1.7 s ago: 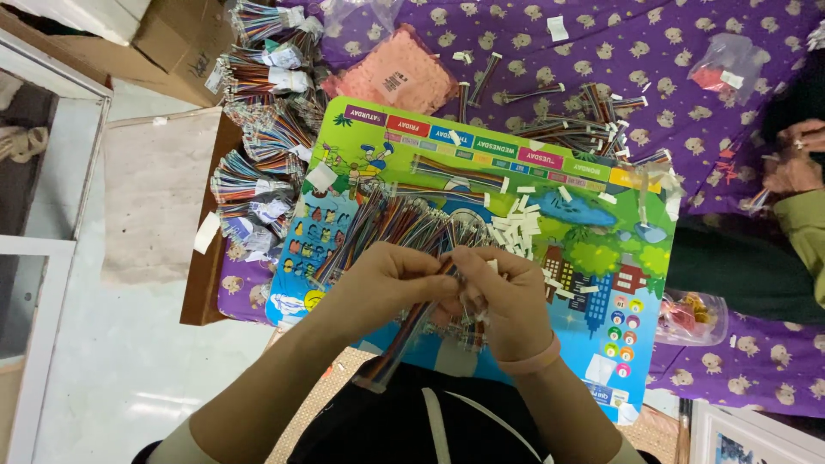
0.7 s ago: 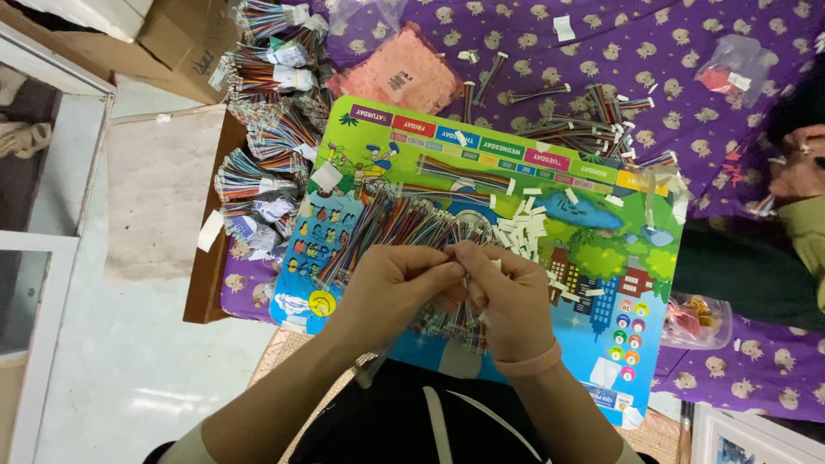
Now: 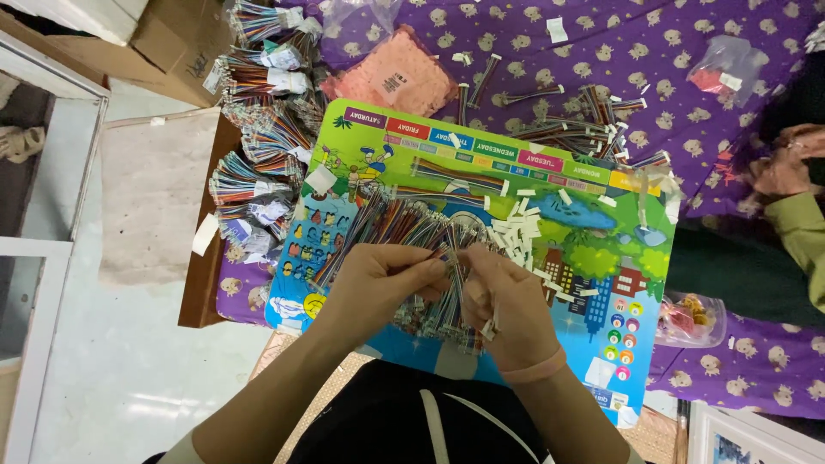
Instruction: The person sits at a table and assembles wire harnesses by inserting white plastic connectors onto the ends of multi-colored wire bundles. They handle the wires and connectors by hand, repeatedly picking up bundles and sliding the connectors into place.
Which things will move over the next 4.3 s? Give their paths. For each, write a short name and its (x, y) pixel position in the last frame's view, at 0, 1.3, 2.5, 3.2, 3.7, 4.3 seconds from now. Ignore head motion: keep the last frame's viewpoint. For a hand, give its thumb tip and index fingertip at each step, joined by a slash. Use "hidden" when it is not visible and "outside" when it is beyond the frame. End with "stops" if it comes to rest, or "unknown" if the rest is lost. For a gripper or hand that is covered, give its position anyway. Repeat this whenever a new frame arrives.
multi-colored wire bundle: (419, 281) (410, 321) (402, 316) (381, 315) stops
white plastic connector: hidden (480, 247) (465, 284) (468, 295) (466, 298) (468, 304)
handful of white connectors: (490, 327) (496, 299) (509, 342) (518, 335) stops
left hand: (442, 264)/(451, 263) (457, 291)/(466, 290) (456, 297)/(467, 301) (451, 306)/(460, 308) (451, 310)/(457, 314) (450, 316)/(449, 321)
right hand: (481, 245)/(452, 264) (480, 263)/(456, 254) (476, 288)/(458, 280) (478, 298)/(458, 284) (474, 298)/(457, 287) (473, 303)/(458, 305)

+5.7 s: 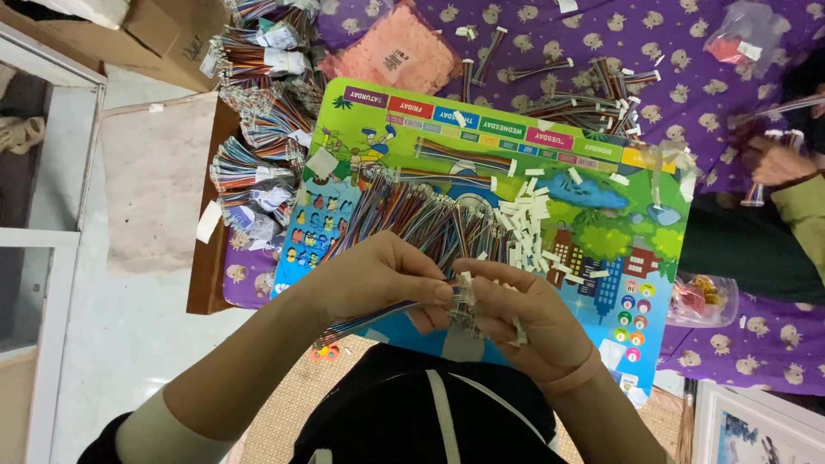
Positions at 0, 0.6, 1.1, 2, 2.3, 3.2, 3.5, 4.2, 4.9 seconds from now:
multi-colored wire bundle: (384, 312) (383, 310) (384, 318) (379, 327) (380, 331) (390, 317) (384, 323) (433, 307) (440, 284)
white plastic connector: (467, 285) (468, 288) (469, 294) (469, 303) (461, 297) (469, 300) (466, 298) (460, 293) (463, 283)
handful of white connectors: (518, 330) (523, 324) (520, 303) (511, 304) (502, 303) (511, 298) (508, 295) (497, 295) (496, 294)
left hand: (449, 294)/(455, 306) (451, 296)/(454, 308) (454, 305)/(450, 325) (453, 310)/(449, 325) (455, 304)/(448, 325) (449, 292)/(440, 310) (443, 287)/(443, 298) (449, 282)/(433, 302) (442, 284)/(436, 302)
right hand: (478, 281)/(454, 265) (478, 290)/(459, 272) (476, 298)/(463, 293) (472, 300)/(470, 305) (462, 298)/(463, 301) (469, 300)/(469, 303) (470, 299)/(461, 298) (460, 293)/(461, 296) (464, 286)/(454, 285)

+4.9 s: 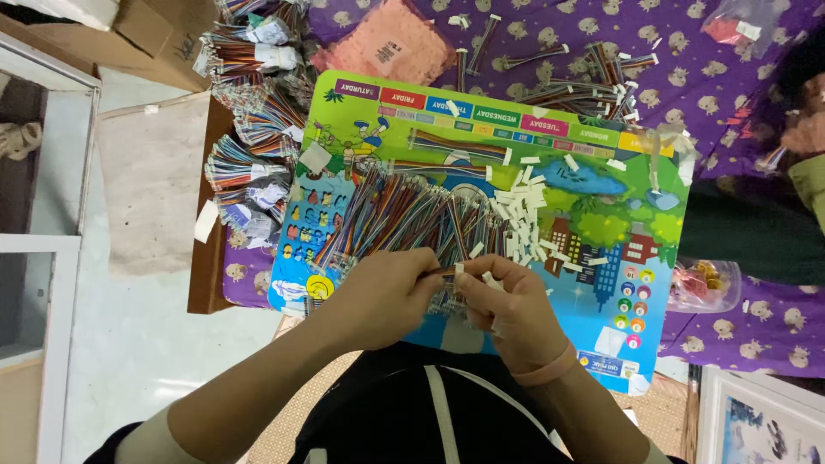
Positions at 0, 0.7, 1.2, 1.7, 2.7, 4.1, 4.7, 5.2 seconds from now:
multi-colored wire bundle: (436, 275) (404, 310) (403, 331) (528, 280) (544, 196) stops
multi-colored wire bundle: hidden hidden hidden hidden hidden (494, 261) (464, 259) (478, 276)
white plastic connector: (459, 273) (425, 314) (414, 335) (551, 278) (602, 197) stops
handful of white connectors: (492, 284) (475, 337) (473, 321) (582, 297) (476, 291) (545, 311) (538, 304) (553, 322)
left hand: (437, 275)/(432, 293) (408, 313)/(408, 327) (405, 324)/(410, 331) (527, 286)/(517, 297) (432, 259)/(423, 238) (407, 259)/(448, 257) (493, 262)/(509, 275) (463, 211)/(478, 210)
right hand: (460, 276)/(450, 276) (436, 304)/(430, 302) (439, 322)/(430, 317) (536, 268)/(530, 271) (456, 268)/(438, 278) (498, 315)/(520, 338) (502, 317)/(509, 337) (510, 322)/(508, 337)

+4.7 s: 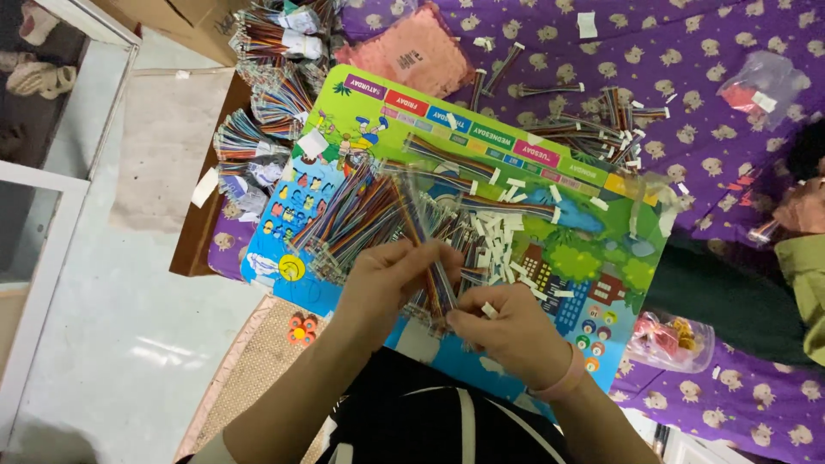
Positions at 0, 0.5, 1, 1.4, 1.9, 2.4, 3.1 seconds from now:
multi-colored wire bundle: (424, 251) (432, 268) (432, 319) (426, 318) (419, 315) (421, 312) (454, 269)
handful of white connectors: (490, 311) (498, 328) (523, 316) (516, 314) (506, 287) (503, 308) (504, 303)
left hand: (447, 256)/(461, 273) (425, 201)/(443, 204) (486, 267)/(483, 289) (475, 269)/(476, 282) (462, 279)/(471, 288) (468, 278)/(477, 286) (437, 222)/(434, 215)
right hand: (453, 317)/(455, 336) (456, 320)/(453, 336) (497, 248)/(471, 263) (493, 243)/(466, 260) (491, 260)/(475, 247) (485, 272)/(463, 260) (497, 270)/(488, 273)

